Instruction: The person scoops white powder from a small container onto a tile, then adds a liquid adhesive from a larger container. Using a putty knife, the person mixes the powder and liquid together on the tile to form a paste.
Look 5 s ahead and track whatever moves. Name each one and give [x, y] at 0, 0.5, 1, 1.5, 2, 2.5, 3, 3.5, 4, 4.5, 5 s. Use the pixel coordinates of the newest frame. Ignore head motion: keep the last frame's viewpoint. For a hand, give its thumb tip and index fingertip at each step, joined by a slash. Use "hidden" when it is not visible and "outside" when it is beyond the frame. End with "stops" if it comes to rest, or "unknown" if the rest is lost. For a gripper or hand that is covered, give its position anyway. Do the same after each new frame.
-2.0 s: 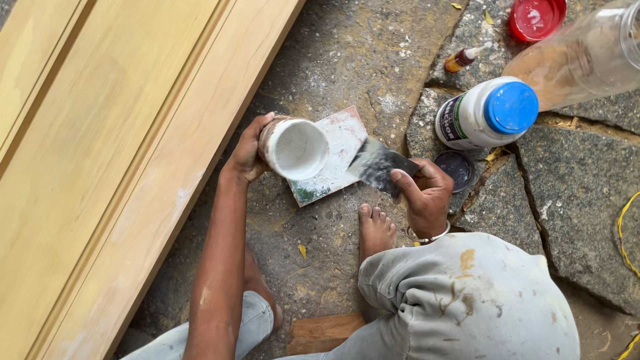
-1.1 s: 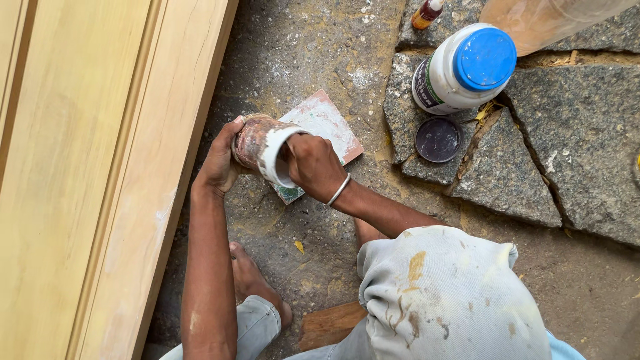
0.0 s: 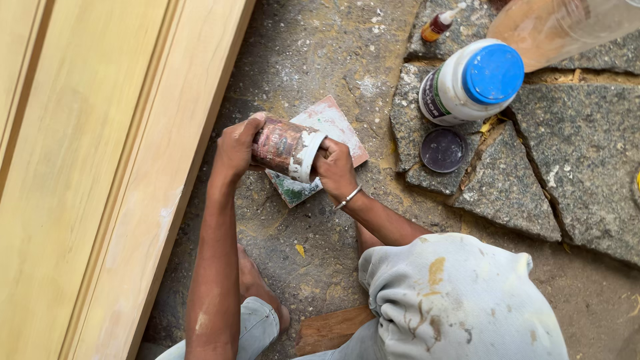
small brown stained powder container: [286, 148] [294, 151] [297, 151] [294, 148] [250, 134] [243, 135] [247, 134] [247, 135] [250, 138] [250, 140] [259, 140]
flat metal putty knife: hidden hidden hidden [328, 150] [337, 152] [322, 148] [313, 149] [316, 148] [326, 145] [334, 146] [338, 147]
left hand: [256, 115]/[266, 126] [262, 120]/[270, 136] [268, 123]/[270, 128] [262, 123]/[265, 127] [205, 110]/[221, 123] [198, 112]/[211, 123] [204, 112]/[217, 121] [203, 113]/[218, 123] [206, 113]/[220, 123] [204, 116]/[217, 118] [209, 112]/[244, 110]
right hand: [306, 147]/[301, 147] [312, 152]/[307, 147] [310, 158]/[307, 144] [322, 154]/[319, 147] [343, 152]/[342, 145] [333, 151]/[333, 147] [332, 155]/[327, 149] [333, 153]/[329, 147] [338, 150]/[337, 147] [344, 150]/[344, 146] [361, 149]/[376, 126]

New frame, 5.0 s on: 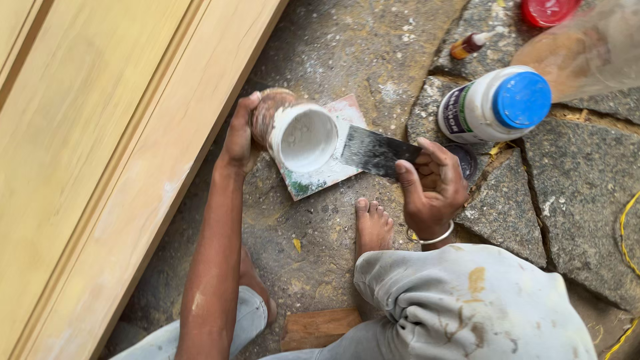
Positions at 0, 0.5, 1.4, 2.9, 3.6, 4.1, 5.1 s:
small brown stained powder container: [295, 132] [320, 135] [337, 142] [281, 114] [294, 120] [328, 130] [335, 132]
flat metal putty knife: [380, 154] [351, 140] [370, 153] [350, 147] [387, 137] [376, 140] [426, 155]
left hand: [255, 95]/[285, 100] [285, 106]/[307, 108] [313, 114]/[315, 112] [235, 92]/[247, 113] [248, 98]/[269, 96] [294, 106]/[318, 105] [304, 114]/[324, 114]
right hand: [402, 160]/[423, 141] [354, 150]/[354, 137] [352, 148]/[350, 148] [366, 165]/[359, 157] [401, 147]/[407, 139] [394, 149]/[404, 146] [434, 173]/[446, 161]

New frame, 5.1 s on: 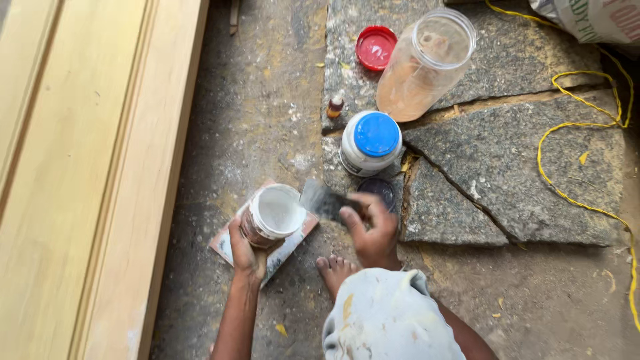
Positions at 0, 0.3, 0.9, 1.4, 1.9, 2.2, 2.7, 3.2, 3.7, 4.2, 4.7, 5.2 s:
small brown stained powder container: [271, 216] [288, 227] [299, 233] [318, 226] [314, 227] [312, 228] [311, 230] [369, 208] stops
flat metal putty knife: [328, 202] [337, 196] [427, 211] stops
dark round container lid: [377, 193] [377, 193] [377, 193] [378, 190] [334, 218] [324, 218] [327, 220] [372, 203] [365, 209] stops
white Anchor adhesive jar: [369, 146] [369, 146] [369, 146] [369, 146] [369, 146] [369, 146] [369, 146] [369, 146] [356, 166] [353, 160] [354, 161] [314, 165]
blue jar lid: [377, 134] [377, 134] [377, 134] [377, 134] [377, 134] [377, 134] [377, 134] [377, 134] [362, 154] [359, 148] [356, 146] [311, 162]
left hand: [236, 217]/[258, 206] [254, 221]/[277, 211] [262, 234]/[284, 224] [280, 225]/[299, 219] [284, 226]/[305, 223] [286, 227]/[305, 224] [292, 234]/[307, 230] [279, 218]/[293, 215] [223, 212]/[240, 201] [165, 228]/[186, 213] [175, 229]/[194, 213] [232, 219]/[244, 207]
right hand: [341, 212]/[345, 198] [353, 211]/[360, 196] [370, 211]/[404, 183] [375, 197]/[386, 172] [334, 240]/[346, 210] [322, 236]/[328, 193] [325, 240]/[330, 195] [362, 211]/[389, 170] [360, 162]/[384, 131] [356, 157]/[376, 120] [357, 156]/[375, 128] [333, 169]/[340, 125]

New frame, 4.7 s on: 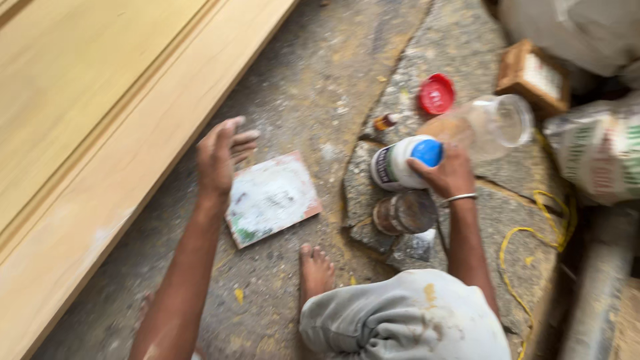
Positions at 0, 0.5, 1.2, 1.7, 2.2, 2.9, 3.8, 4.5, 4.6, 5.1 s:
flat metal putty knife: [422, 243] [422, 243] [422, 243] [422, 243] [422, 243] [422, 243] [422, 243] [457, 239] [463, 241] [399, 220]
white Anchor adhesive jar: [402, 164] [404, 148] [221, 144] [219, 144] [217, 139] [223, 142] [203, 117] [240, 155] [242, 150] [254, 149]
blue jar lid: [427, 154] [438, 147] [432, 187] [428, 205] [432, 208] [437, 202] [442, 201] [442, 201] [442, 201] [334, 150]
left hand: [225, 123]/[241, 119] [278, 148]/[284, 144] [163, 160]/[212, 112] [158, 153]/[205, 114] [164, 148]/[208, 106] [167, 156]/[209, 117] [210, 144]/[241, 116] [208, 150]/[219, 130] [208, 149]/[216, 124] [239, 154]/[198, 114]
right hand: [408, 162]/[435, 148] [416, 163]/[449, 129] [408, 198]/[443, 162] [406, 214]/[436, 187] [400, 213]/[440, 188] [403, 209]/[444, 185] [421, 238]/[444, 236] [448, 244]/[457, 253] [452, 243]/[458, 253] [393, 218]/[400, 225]

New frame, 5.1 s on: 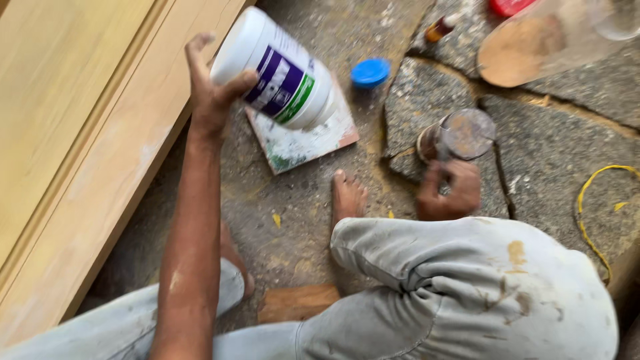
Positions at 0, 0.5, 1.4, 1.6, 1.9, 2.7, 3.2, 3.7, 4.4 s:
flat metal putty knife: [443, 160] [387, 34] [516, 76] [502, 98] [414, 130] [334, 27] [325, 38] [343, 48] [392, 161]
white Anchor adhesive jar: [276, 74] [263, 55] [270, 66] [272, 70] [286, 70] [302, 77] [305, 75] [296, 79] [314, 83]
blue jar lid: [370, 72] [355, 82] [474, 125] [476, 116] stops
left hand: [257, 76]/[210, 29] [230, 54]/[201, 26] [242, 68]/[212, 42] [250, 73]/[216, 43] [273, 77]/[226, 31] [296, 80]/[243, 33] [314, 112]/[257, 38] [305, 101]/[277, 51] [316, 99]/[294, 52]
right hand: [437, 157]/[444, 166] [363, 60]/[379, 44] [450, 128]/[528, 88] [469, 136]/[514, 113] [410, 153]/[416, 140] [309, 108]/[337, 18] [310, 101]/[318, 27] [357, 65]/[369, 12] [420, 160]/[443, 136]

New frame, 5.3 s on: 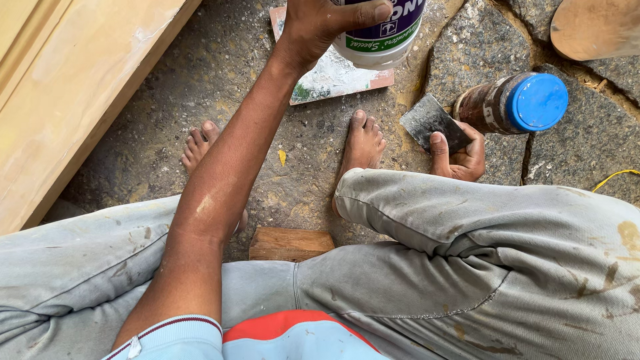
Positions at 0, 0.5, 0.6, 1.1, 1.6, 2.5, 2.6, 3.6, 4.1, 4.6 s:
white Anchor adhesive jar: [378, 25] [380, 26] [382, 25] [386, 26] [389, 26] [392, 28] [392, 29] [393, 24] [387, 22] [380, 20]
left hand: [377, 26]/outside [381, 25]/outside [382, 26]/outside [387, 29]/outside [393, 28]/outside [396, 29]/[396, 7] [396, 26]/[393, 4] [388, 21]/outside unknown
right hand: [439, 133]/[454, 125] [439, 133]/[453, 125] [439, 133]/[453, 126] [439, 133]/[452, 125] [438, 132]/[452, 124] [437, 129]/[451, 122] [438, 130]/[452, 123] [439, 129]/[453, 123] [436, 130]/[447, 126] [429, 123]/[441, 127]

